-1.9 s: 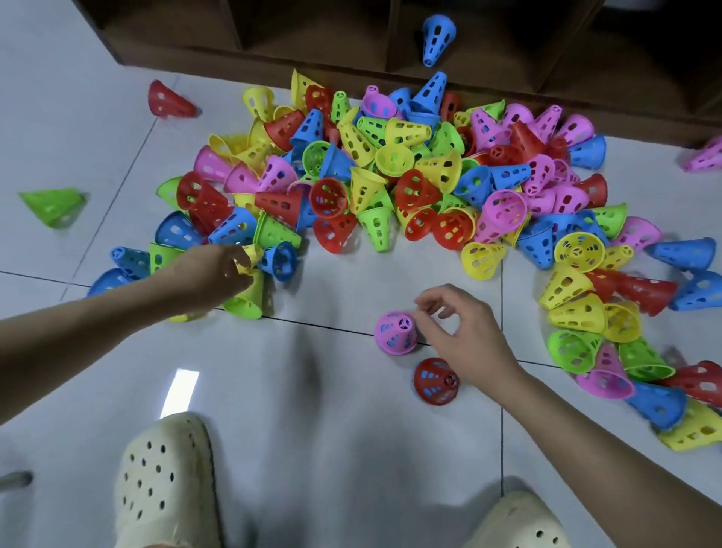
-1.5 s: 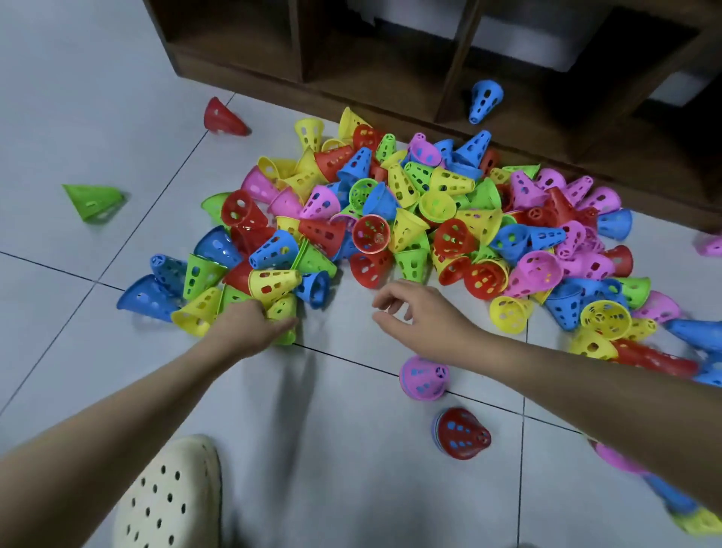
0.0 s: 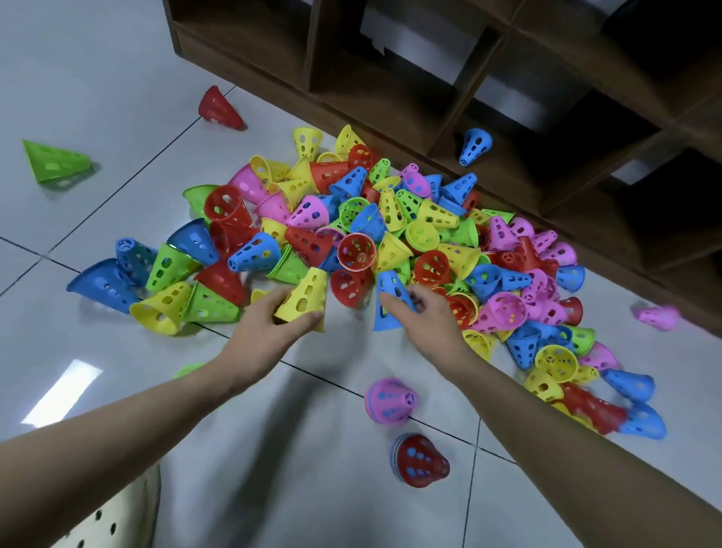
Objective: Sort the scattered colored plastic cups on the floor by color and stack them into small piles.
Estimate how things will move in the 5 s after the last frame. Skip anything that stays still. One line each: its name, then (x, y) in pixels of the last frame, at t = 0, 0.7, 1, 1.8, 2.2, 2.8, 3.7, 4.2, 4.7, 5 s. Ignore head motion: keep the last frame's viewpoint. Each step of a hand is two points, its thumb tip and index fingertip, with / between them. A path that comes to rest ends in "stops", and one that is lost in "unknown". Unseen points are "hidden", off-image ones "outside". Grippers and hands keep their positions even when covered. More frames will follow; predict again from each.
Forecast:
yellow perforated cup: (305, 299) (405, 394) (396, 402) (399, 404) (399, 404) hidden hidden hidden hidden hidden
blue perforated cup: (391, 301) (456, 469) (448, 471) (421, 462) (421, 462) (421, 462) (421, 462) (421, 462) hidden hidden
yellow perforated cup: (261, 298) (261, 298) (261, 298) (276, 315) (377, 350) (398, 398) (396, 405) stops
green perforated cup: (541, 454) (541, 454) (541, 454) (541, 454) (541, 454) (544, 452) (489, 485) (482, 452) (430, 465) (423, 461)
left hand: (322, 314)/(312, 303) (409, 419)/(415, 382) (387, 420)/(394, 377) (299, 325)/(269, 313) (394, 370)/(394, 344) (408, 413)/(414, 387) (388, 413)/(405, 393) (367, 421)/(396, 402) (328, 392)/(341, 379) (247, 365)/(244, 334)
right hand: (383, 295)/(391, 309) (451, 482)/(464, 455) (449, 486)/(463, 459) (436, 485)/(445, 463) (447, 481)/(459, 468) (540, 466)/(571, 445) (477, 492)/(492, 477) (479, 447)/(496, 431) (432, 463)/(437, 448) (397, 416)/(398, 407)

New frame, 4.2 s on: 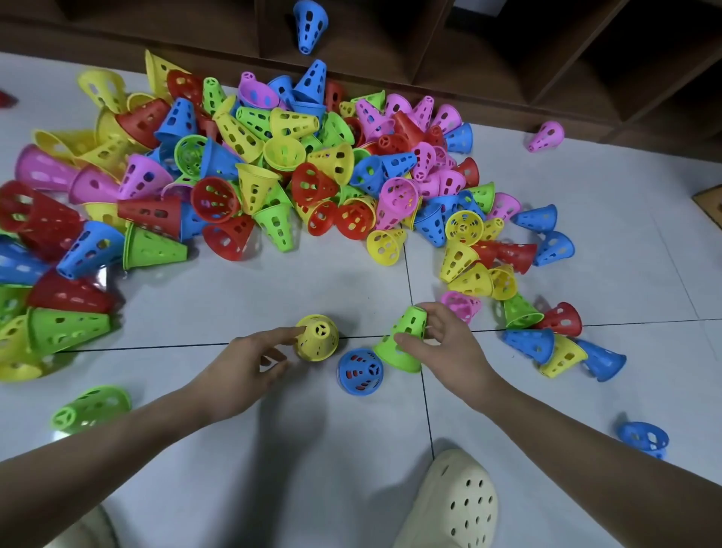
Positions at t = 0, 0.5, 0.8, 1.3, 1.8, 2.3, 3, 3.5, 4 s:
green perforated cup: (403, 340) (355, 374) (348, 373) (348, 373) (348, 373) (348, 373) (348, 373) hidden hidden
green perforated cup: (92, 410) (92, 410) (92, 410) (52, 399) (22, 409) (70, 358) (309, 338) stops
green perforated cup: (65, 330) (65, 330) (65, 330) (65, 330) (63, 328) (178, 271) (395, 343) (356, 371) (356, 371)
left hand: (286, 362)/(307, 332) (234, 354)/(244, 336) (127, 369)/(114, 339) (72, 411)/(56, 376) (34, 433)/(22, 391) (87, 362)/(76, 341) (321, 348)/(319, 308) (257, 359)/(259, 336) (90, 349)/(65, 315)
right hand: (396, 337)/(408, 316) (355, 372)/(353, 356) (298, 347)/(293, 339) (114, 336)/(105, 312) (56, 352)/(66, 311) (165, 293)/(176, 257) (388, 360)/(390, 340) (383, 357)/(380, 346) (269, 306)/(271, 310)

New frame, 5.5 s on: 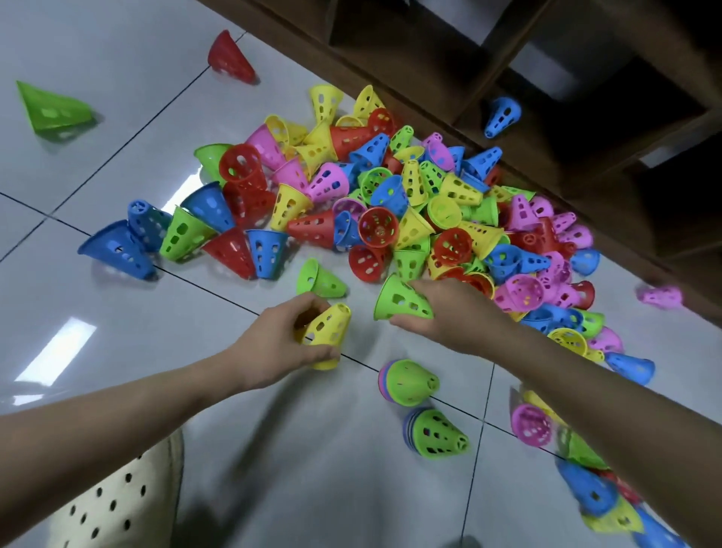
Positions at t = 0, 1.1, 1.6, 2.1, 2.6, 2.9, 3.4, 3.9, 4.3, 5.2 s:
yellow perforated cup: (327, 333) (407, 385) (404, 386) (404, 386) (404, 386) (404, 386) (404, 386) (404, 386) (404, 386) hidden
green perforated cup: (402, 299) (457, 443) (435, 436) (435, 436) (435, 436) (435, 436) (435, 436) (435, 436) hidden hidden
green perforated cup: (319, 280) (319, 280) (319, 280) (319, 280) (309, 282) (317, 292) (404, 289) (484, 420) (455, 447) (440, 437)
green perforated cup: (184, 234) (184, 234) (184, 234) (183, 232) (197, 238) (195, 246) (273, 240) (369, 324) (416, 367) (416, 384)
left hand: (340, 356)/(331, 323) (410, 396)/(423, 370) (308, 319)/(309, 306) (192, 246)/(157, 218) (208, 254)/(181, 208) (206, 265)/(179, 217) (284, 262)/(262, 206) (368, 337)/(365, 310) (411, 380)/(418, 352) (386, 377)/(400, 354)
right hand: (391, 319)/(408, 290) (466, 459)/(477, 428) (452, 400)/(455, 387) (333, 320)/(342, 276) (302, 304)/(316, 258) (311, 310)/(325, 287) (392, 305)/(400, 275) (471, 430)/(481, 402) (455, 456)/(464, 424) (449, 427)/(455, 404)

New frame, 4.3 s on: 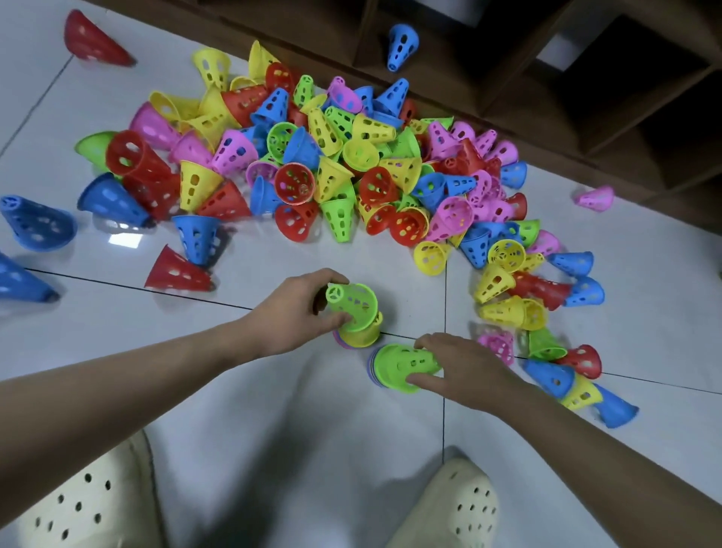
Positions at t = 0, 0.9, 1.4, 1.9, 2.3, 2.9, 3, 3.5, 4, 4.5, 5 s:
green perforated cup: (404, 366) (390, 361) (390, 361) (390, 361) (390, 361) (390, 361) (390, 361) (390, 361) hidden hidden hidden
green perforated cup: (353, 304) (362, 322) (362, 322) (362, 322) (362, 322) (362, 322) (362, 322) (362, 322) hidden hidden hidden
red perforated cup: (176, 272) (176, 272) (153, 270) (87, 243) (79, 217) (252, 225) (283, 244) (359, 300) (365, 322) (352, 322) (352, 322)
blue perforated cup: (196, 237) (196, 237) (196, 237) (194, 234) (211, 222) (387, 243) (412, 271) (420, 359) (397, 366) stops
blue perforated cup: (23, 282) (23, 282) (23, 282) (23, 282) (23, 282) (23, 282) (23, 282) (23, 282) (23, 282) (23, 282) (31, 303)
left hand: (347, 315)/(348, 288) (329, 321)/(339, 298) (173, 276)/(164, 256) (124, 267)/(107, 246) (120, 234)/(97, 209) (274, 241)/(269, 209) (301, 259)/(296, 226) (367, 310)/(370, 280) (362, 326)/(375, 306) (162, 283)/(170, 261) (14, 304)/(21, 286)
right hand: (408, 375)/(414, 346) (394, 349)/(400, 328) (293, 255)/(303, 246) (170, 260)/(222, 233) (198, 234)/(224, 224) (375, 260)/(384, 236) (402, 286)/(407, 261) (413, 369)/(419, 348) (416, 375)/(422, 356) (329, 272)/(331, 264) (205, 235)/(208, 230)

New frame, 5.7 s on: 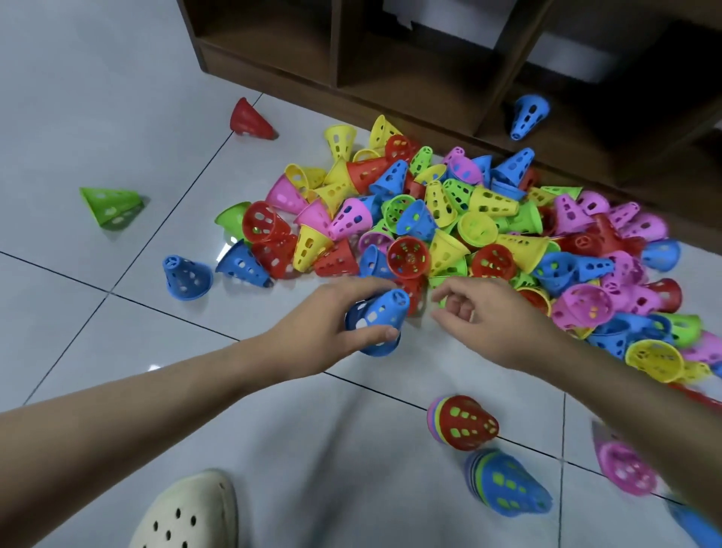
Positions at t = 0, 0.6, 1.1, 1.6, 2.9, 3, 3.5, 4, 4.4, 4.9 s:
blue perforated cup: (378, 320) (466, 425) (459, 427) (459, 427) (459, 427) hidden hidden hidden hidden hidden
red perforated cup: (335, 260) (335, 260) (335, 260) (344, 261) (482, 407) (489, 433) (479, 434) stops
red perforated cup: (408, 258) (408, 258) (408, 258) (406, 257) (627, 414) (641, 433) (687, 433) (632, 484) (532, 506) (520, 497)
red perforated cup: (414, 294) (414, 294) (414, 294) (414, 294) (414, 294) (414, 294) (414, 294) (414, 294) (413, 297) (425, 325)
left hand: (399, 330)/(400, 298) (485, 439)/(496, 408) (382, 293)/(390, 280) (359, 279)/(349, 246) (501, 426)/(475, 377) (503, 446)/(489, 397) (491, 451)/(489, 409) (477, 465)/(484, 401) (421, 320)/(411, 286) (435, 351)/(412, 323)
right hand: (432, 312)/(434, 308) (600, 374)/(607, 377) (527, 333)/(528, 332) (424, 273)/(425, 267) (638, 435)/(628, 414) (662, 461)/(633, 420) outside/(668, 422) (602, 494)/(635, 453) (519, 528)/(535, 489) (529, 537)/(546, 472)

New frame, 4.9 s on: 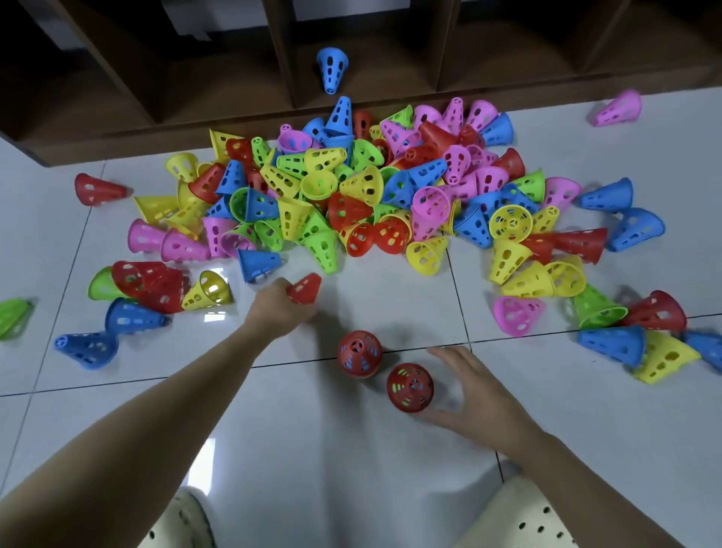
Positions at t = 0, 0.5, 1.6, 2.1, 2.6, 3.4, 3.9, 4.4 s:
red perforated cup: (303, 289) (362, 356) (373, 351) (371, 349) (371, 349) hidden hidden hidden
pink perforated cup: (517, 315) (509, 316) (414, 389) (422, 360) (432, 325) (433, 323) (433, 323) hidden
green perforated cup: (323, 250) (323, 250) (323, 250) (302, 303) (349, 322) (390, 297) (395, 291) (395, 291)
yellow perforated cup: (528, 282) (528, 282) (528, 282) (528, 282) (528, 282) (544, 262) (487, 263) (440, 305)
red perforated cup: (360, 240) (360, 240) (360, 240) (360, 240) (360, 240) (360, 240) (357, 240) (362, 276)
left hand: (316, 306)/(293, 293) (371, 379)/(360, 339) (367, 371)/(359, 335) (305, 319)/(291, 284) (370, 336)/(350, 303) (395, 317)/(378, 275) (352, 219)/(340, 244) (379, 260)/(364, 271)
right hand: (421, 415)/(424, 358) (529, 288)/(528, 311) (414, 403)/(414, 372) (424, 372)/(423, 343) (431, 335)/(436, 303) (531, 299)/(544, 253) (480, 264)/(492, 252) (436, 316)/(443, 290)

